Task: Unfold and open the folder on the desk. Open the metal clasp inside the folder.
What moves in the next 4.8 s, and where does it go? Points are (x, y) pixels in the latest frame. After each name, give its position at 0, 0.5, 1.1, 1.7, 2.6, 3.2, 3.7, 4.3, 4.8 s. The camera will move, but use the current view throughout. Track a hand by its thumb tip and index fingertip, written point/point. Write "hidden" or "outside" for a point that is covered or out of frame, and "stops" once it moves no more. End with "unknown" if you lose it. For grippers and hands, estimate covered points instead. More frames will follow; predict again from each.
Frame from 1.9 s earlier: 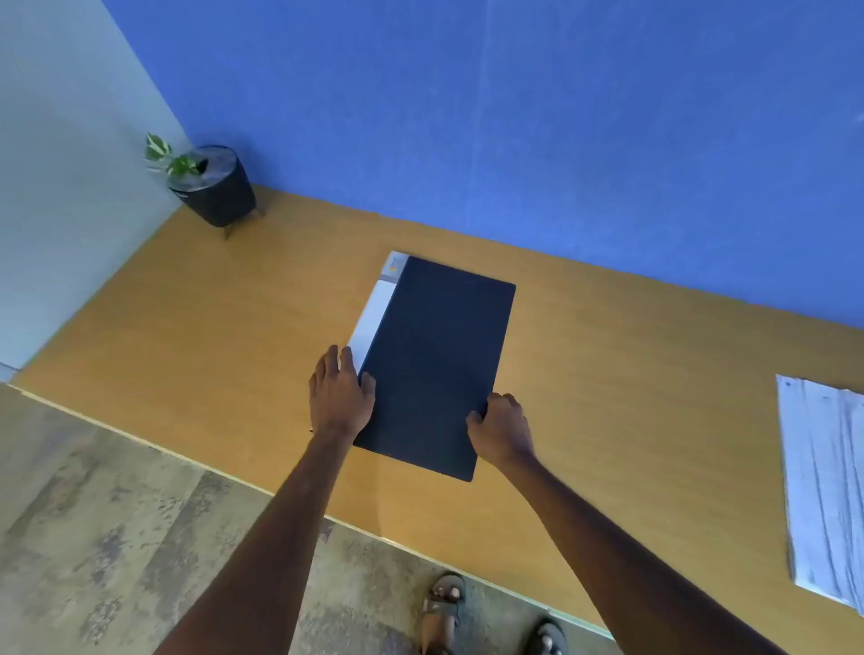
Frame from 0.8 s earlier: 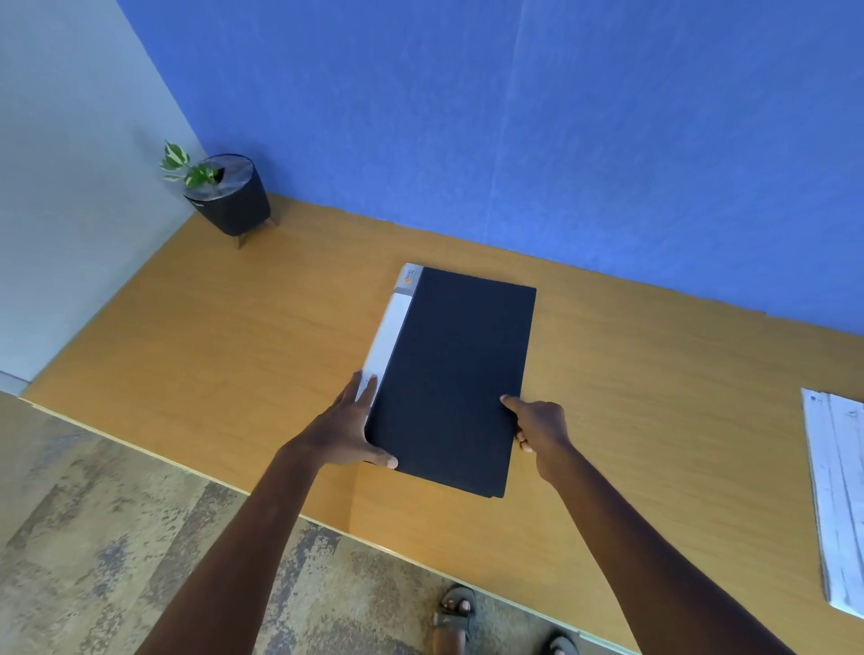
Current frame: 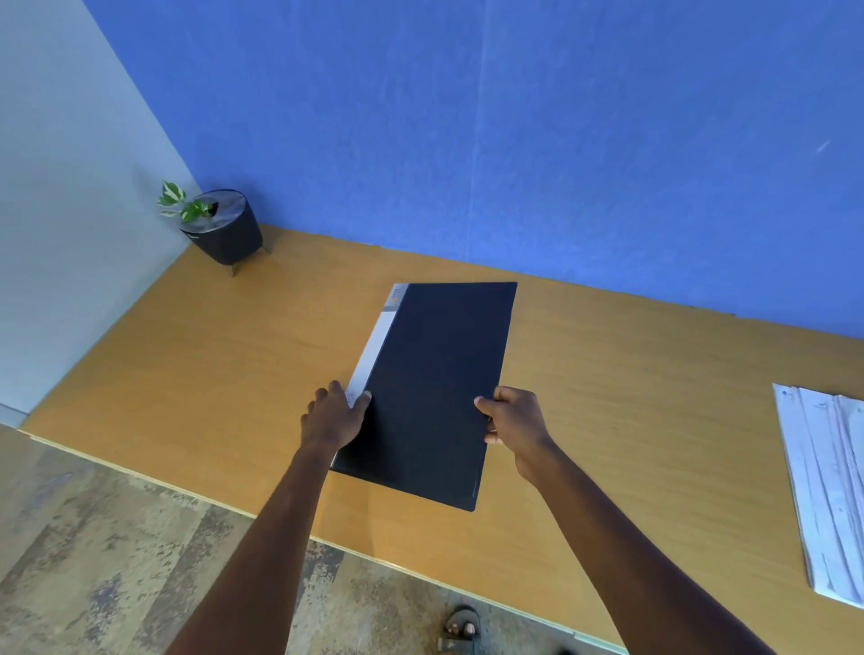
black folder with white spine: (427, 389) (452, 410) (575, 418) (648, 459) (658, 456) (627, 451) (562, 435) (543, 433) (549, 431)
left hand: (370, 393)/(340, 391) (400, 414)/(392, 413) (522, 425)/(509, 420) (599, 458)/(578, 464) (587, 452)/(559, 447) (578, 405)/(570, 391) (434, 397)/(429, 372) (399, 431)/(390, 413) (513, 452)/(516, 440)
right hand: (480, 402)/(481, 414) (519, 440)/(514, 445) (653, 463)/(648, 474) (731, 504)/(723, 502) (764, 469)/(765, 478) (601, 419)/(573, 405) (620, 499)/(608, 491) (614, 524)/(623, 509) (611, 514)/(622, 509)

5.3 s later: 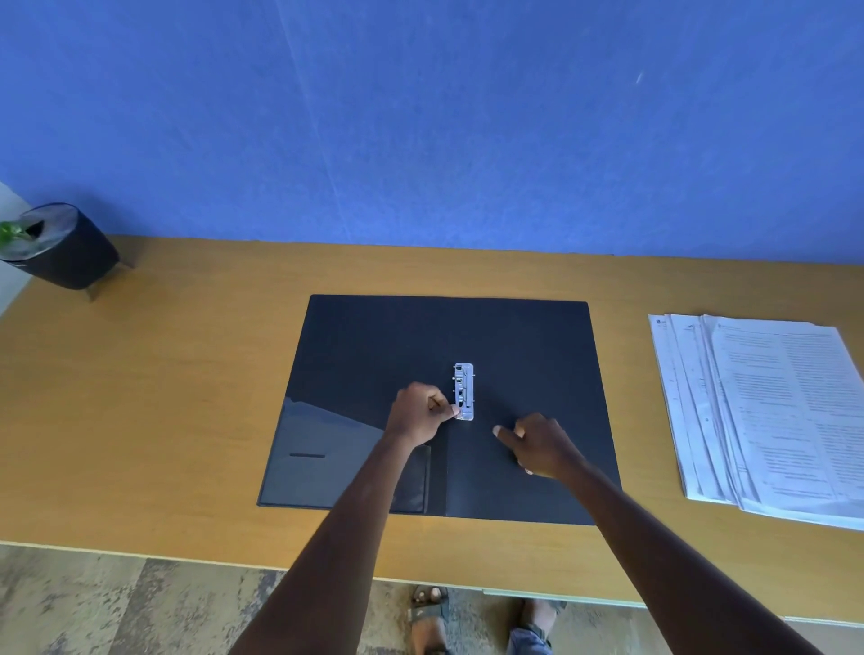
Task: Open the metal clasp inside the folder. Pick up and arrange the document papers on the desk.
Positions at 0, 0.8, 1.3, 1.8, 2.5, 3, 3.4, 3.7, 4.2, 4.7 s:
left hand: (457, 410)/(447, 418) (457, 419)/(444, 416) (462, 419)/(443, 417) (464, 364)/(436, 398) (444, 352)/(439, 362) (449, 434)/(447, 428) (513, 464)/(511, 471) (574, 458)/(569, 462) (688, 409)/(685, 395) (683, 399)/(670, 396)
right hand: (495, 428)/(521, 455) (492, 404)/(508, 373) (494, 404)/(510, 370) (494, 402)/(511, 369) (494, 402)/(510, 368) (492, 392)/(509, 370) (554, 391)/(562, 385) (595, 400)/(594, 398) (755, 395)/(768, 384) (828, 406)/outside

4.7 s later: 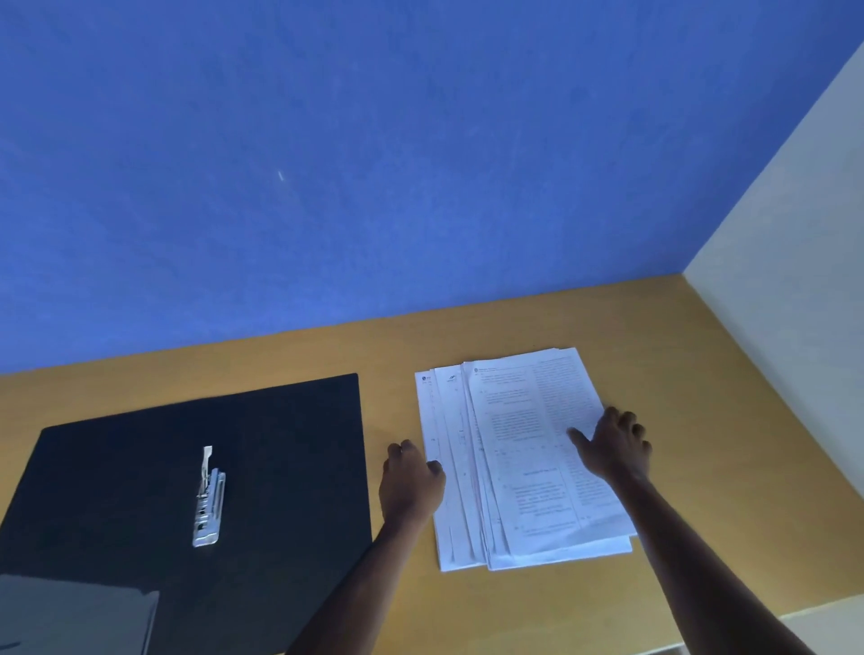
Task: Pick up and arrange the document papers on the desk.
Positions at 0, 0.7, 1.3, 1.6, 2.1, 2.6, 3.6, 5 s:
stack of printed papers: (521, 456) (506, 461) (494, 463) (492, 468) (495, 469) (496, 358) (494, 370) (489, 370)
left hand: (427, 462)/(420, 461) (463, 448)/(420, 435) (448, 437)/(426, 445) (445, 448)/(433, 449) (437, 454)/(433, 443) (438, 376)/(433, 352) (434, 383)/(439, 362) (437, 381)/(435, 363)
right hand: (568, 430)/(610, 422) (533, 432)/(571, 428) (523, 416)/(551, 420) (520, 420)/(541, 430) (526, 433)/(524, 422) (558, 366)/(545, 343) (545, 369)/(535, 349) (533, 380)/(526, 361)

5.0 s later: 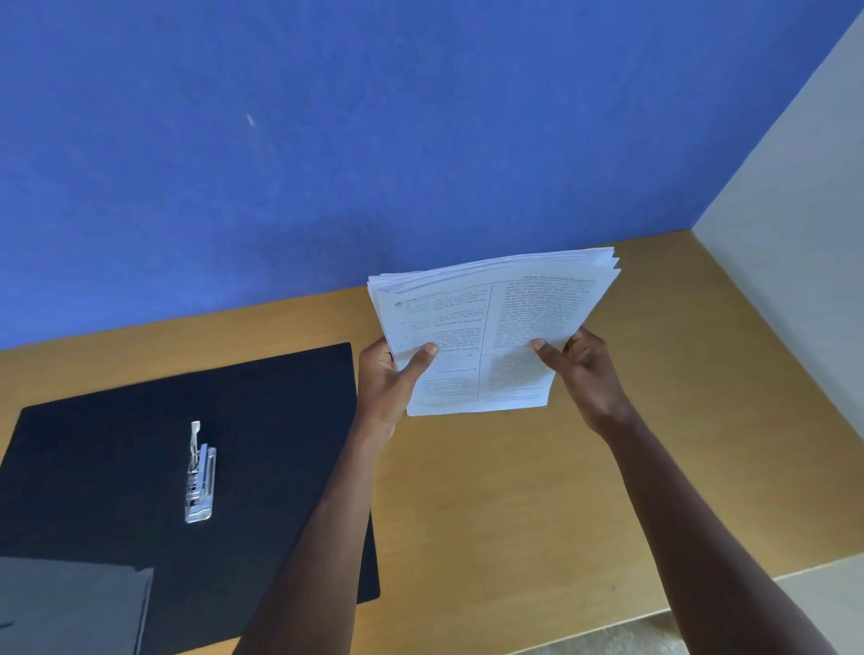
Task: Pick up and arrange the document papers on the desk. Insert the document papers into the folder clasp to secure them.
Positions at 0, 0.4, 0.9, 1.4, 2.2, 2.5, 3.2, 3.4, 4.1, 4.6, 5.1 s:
stack of printed papers: (489, 335) (485, 335) (450, 357) (362, 447) (291, 490) (301, 488) (316, 471) (316, 468) (300, 461) stops
left hand: (433, 346)/(430, 328) (434, 338)/(432, 322) (400, 338)/(399, 320) (306, 434)/(306, 423) (219, 512)/(221, 507) (230, 507)/(231, 513) (185, 428)/(199, 428) stops
right hand: (535, 342)/(528, 323) (530, 335)/(522, 317) (500, 334)/(490, 321) (396, 412)/(389, 404) (333, 473)/(328, 470) (343, 474)/(340, 472) (348, 462)/(346, 461) (348, 462)/(346, 460) (331, 456)/(330, 453) stops

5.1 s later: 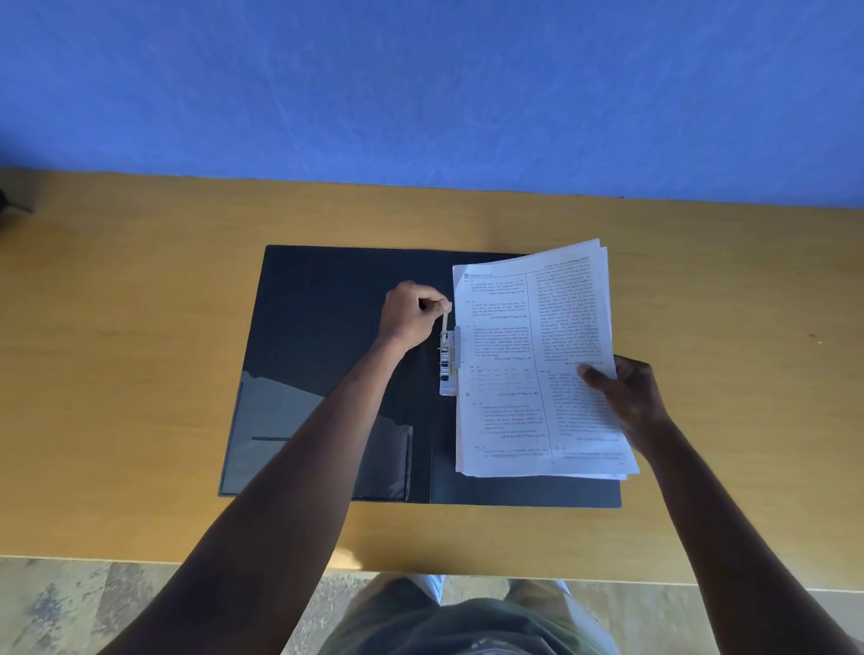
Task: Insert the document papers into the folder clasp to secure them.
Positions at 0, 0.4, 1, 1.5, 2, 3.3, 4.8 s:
left hand: (440, 304)/(446, 308) (440, 303)/(446, 307) (441, 304)/(446, 308) (439, 304)/(445, 308) (440, 307)/(446, 308) (439, 308)/(443, 305) (448, 391)/(416, 398)
right hand: (579, 369)/(573, 364) (577, 364)/(574, 366) (580, 373)/(573, 369) (571, 370)/(566, 365) (570, 370)/(569, 365) (582, 373)/(595, 356) (528, 433)/(534, 398)

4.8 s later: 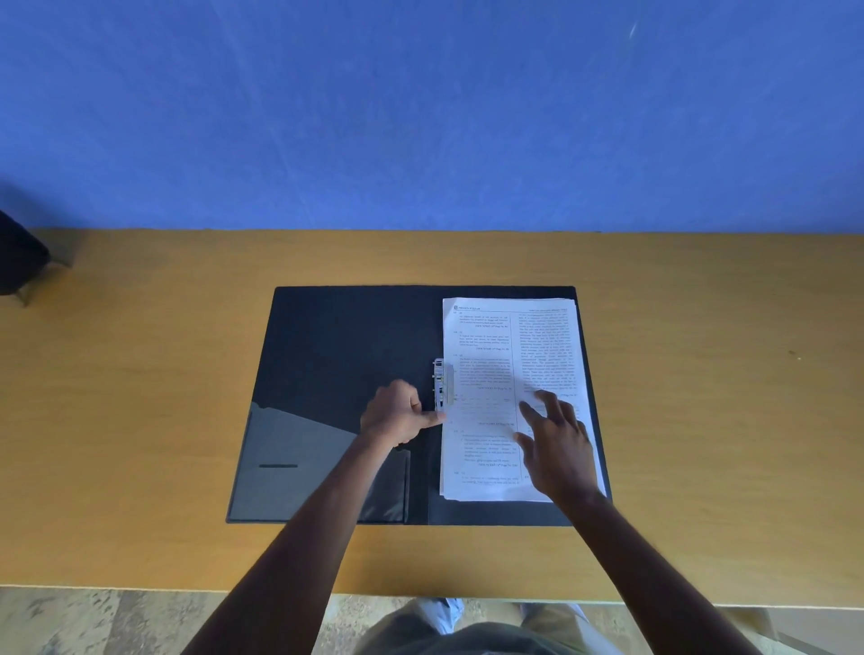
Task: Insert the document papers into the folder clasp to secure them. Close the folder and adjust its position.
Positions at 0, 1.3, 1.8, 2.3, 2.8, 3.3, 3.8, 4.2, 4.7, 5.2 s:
black folder with white spine: (421, 400) (421, 400) (421, 400) (425, 403) (424, 405) (511, 403) stops
left hand: (443, 415)/(413, 422) (443, 417)/(411, 422) (344, 414)/(330, 419) (296, 450)/(243, 450) (240, 432)/(241, 433) (602, 435)/(555, 382) (553, 423)/(510, 407) (462, 384)/(421, 380) (456, 380)/(443, 392) (459, 390)/(446, 386)
right hand: (522, 455)/(526, 420) (522, 453)/(527, 416) (523, 454)/(527, 418) (524, 453)/(527, 419) (524, 457)/(527, 424) (579, 381)/(561, 385) (602, 393)/(597, 398) (590, 406)/(602, 413) (592, 406)/(606, 411) (598, 399)/(613, 413)

